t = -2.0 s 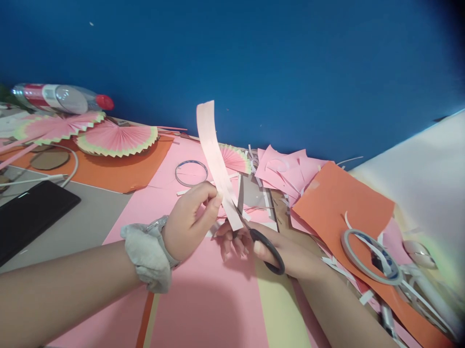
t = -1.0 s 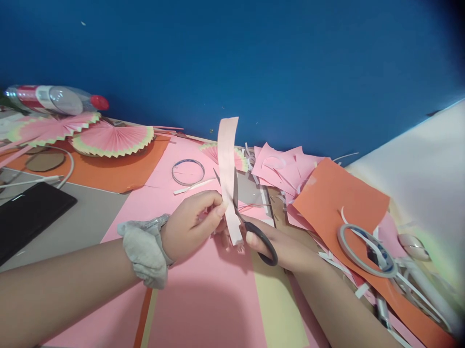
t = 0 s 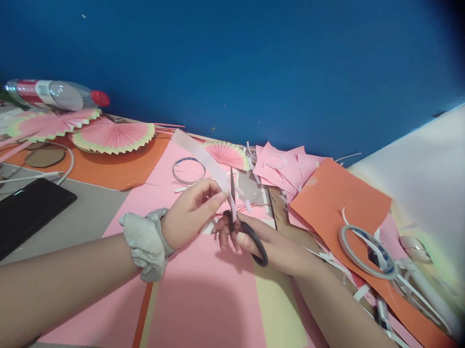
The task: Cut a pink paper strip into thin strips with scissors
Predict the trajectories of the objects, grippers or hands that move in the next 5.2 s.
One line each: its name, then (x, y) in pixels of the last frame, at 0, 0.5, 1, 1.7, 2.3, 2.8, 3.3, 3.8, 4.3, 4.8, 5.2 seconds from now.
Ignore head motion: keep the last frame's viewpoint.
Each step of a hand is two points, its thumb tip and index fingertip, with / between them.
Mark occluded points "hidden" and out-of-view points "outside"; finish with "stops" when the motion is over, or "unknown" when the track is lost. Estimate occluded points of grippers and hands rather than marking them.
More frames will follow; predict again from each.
pale pink paper strip: (211, 166) (214, 166) (227, 177) (226, 182) stops
left hand: (229, 191)/(221, 203) (222, 186)/(217, 198) (228, 199)/(219, 212) (232, 199)/(220, 213) (227, 197)/(224, 213) (229, 199)/(222, 215) (227, 200)/(227, 213) (228, 201)/(227, 216) (228, 200)/(228, 216) (228, 203)/(228, 217) (228, 201)/(223, 218)
right hand: (232, 232)/(236, 246) (231, 227)/(230, 241) (239, 226)/(231, 240) (238, 227)/(227, 239) (239, 234)/(231, 245) (242, 240)/(214, 231) (242, 245)/(217, 238) (239, 246)/(232, 242) (241, 243)/(230, 244) (238, 241)/(219, 242) (242, 238)/(226, 241)

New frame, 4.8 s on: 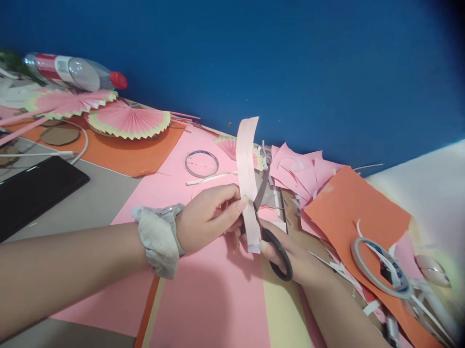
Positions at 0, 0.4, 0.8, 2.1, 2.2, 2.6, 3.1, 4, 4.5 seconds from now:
left hand: (247, 202)/(244, 216) (247, 200)/(239, 216) (247, 198)/(243, 215) (248, 201)/(238, 218) (248, 202)/(237, 220) (248, 202)/(235, 220) (248, 202)/(242, 219) (249, 203)/(236, 220) (250, 203)/(237, 221)
right hand: (260, 243)/(232, 241) (264, 241)/(239, 241) (262, 239)/(235, 243) (269, 246)/(239, 242) (268, 250)/(243, 244) (264, 243)/(245, 243) (263, 241)/(234, 239) (271, 249)/(235, 240) (261, 239)/(236, 240)

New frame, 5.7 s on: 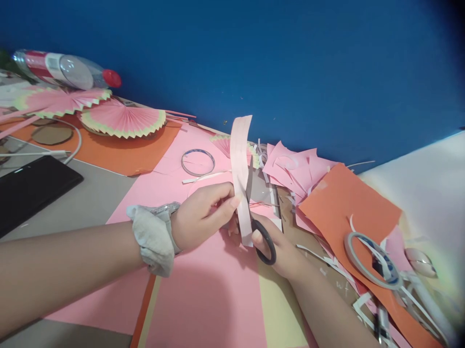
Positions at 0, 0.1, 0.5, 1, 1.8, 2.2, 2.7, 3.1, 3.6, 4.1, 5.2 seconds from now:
pale pink paper strip: (240, 181) (240, 181) (240, 180) (241, 185) (238, 184) (239, 187) (239, 185) (239, 188) (240, 188) (240, 189) (241, 192)
left hand: (242, 198)/(238, 217) (242, 198)/(239, 216) (242, 197)/(240, 215) (243, 199)/(234, 218) (240, 190)/(233, 209) (240, 191)/(234, 208) (239, 192)/(232, 211) (238, 195)/(233, 211) (240, 195)/(232, 212) (240, 195)/(231, 213) (240, 198)/(231, 216)
right hand: (253, 232)/(238, 240) (253, 231)/(239, 240) (253, 232)/(240, 240) (255, 233)/(232, 236) (250, 235)/(233, 238) (251, 236)/(230, 238) stops

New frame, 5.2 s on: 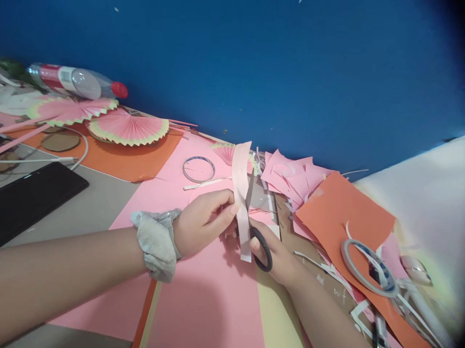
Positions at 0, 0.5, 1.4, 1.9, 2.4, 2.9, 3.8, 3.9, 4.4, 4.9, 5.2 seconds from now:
pale pink paper strip: (240, 199) (239, 200) (240, 202) (241, 205) (242, 206) (241, 207) stops
right hand: (252, 238)/(229, 241) (253, 238)/(233, 243) (250, 237)/(228, 237) (248, 237)/(232, 239) (250, 237)/(245, 242) (248, 239)/(243, 242) (248, 239)/(234, 243) (248, 239)/(235, 243) (247, 239)/(232, 243) (247, 238)/(236, 244) (248, 238)/(230, 240)

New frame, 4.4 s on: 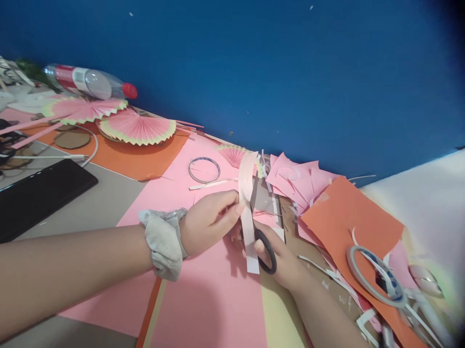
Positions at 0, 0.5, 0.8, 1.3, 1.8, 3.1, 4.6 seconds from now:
right hand: (254, 241)/(237, 245) (253, 240)/(241, 246) (254, 240)/(235, 242) (254, 241)/(240, 244) (254, 239)/(243, 245) (254, 238)/(231, 237) (251, 241)/(241, 245)

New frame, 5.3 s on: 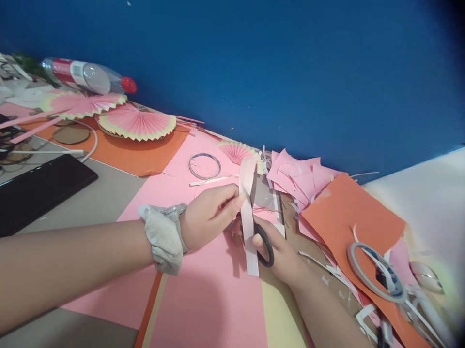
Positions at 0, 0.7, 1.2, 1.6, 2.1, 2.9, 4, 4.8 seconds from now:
pale pink paper strip: (247, 213) (248, 215) (248, 217) (249, 217) (247, 216) (248, 219) stops
left hand: (247, 195)/(237, 217) (246, 198)/(244, 218) (247, 199)/(245, 218) (246, 199)/(245, 219) (247, 199)/(244, 219) (246, 203)/(241, 221) stops
right hand: (253, 236)/(231, 234) (252, 233)/(230, 232) (254, 236)/(240, 240) (253, 233)/(232, 233) (252, 232)/(231, 234) (253, 232)/(234, 234) stops

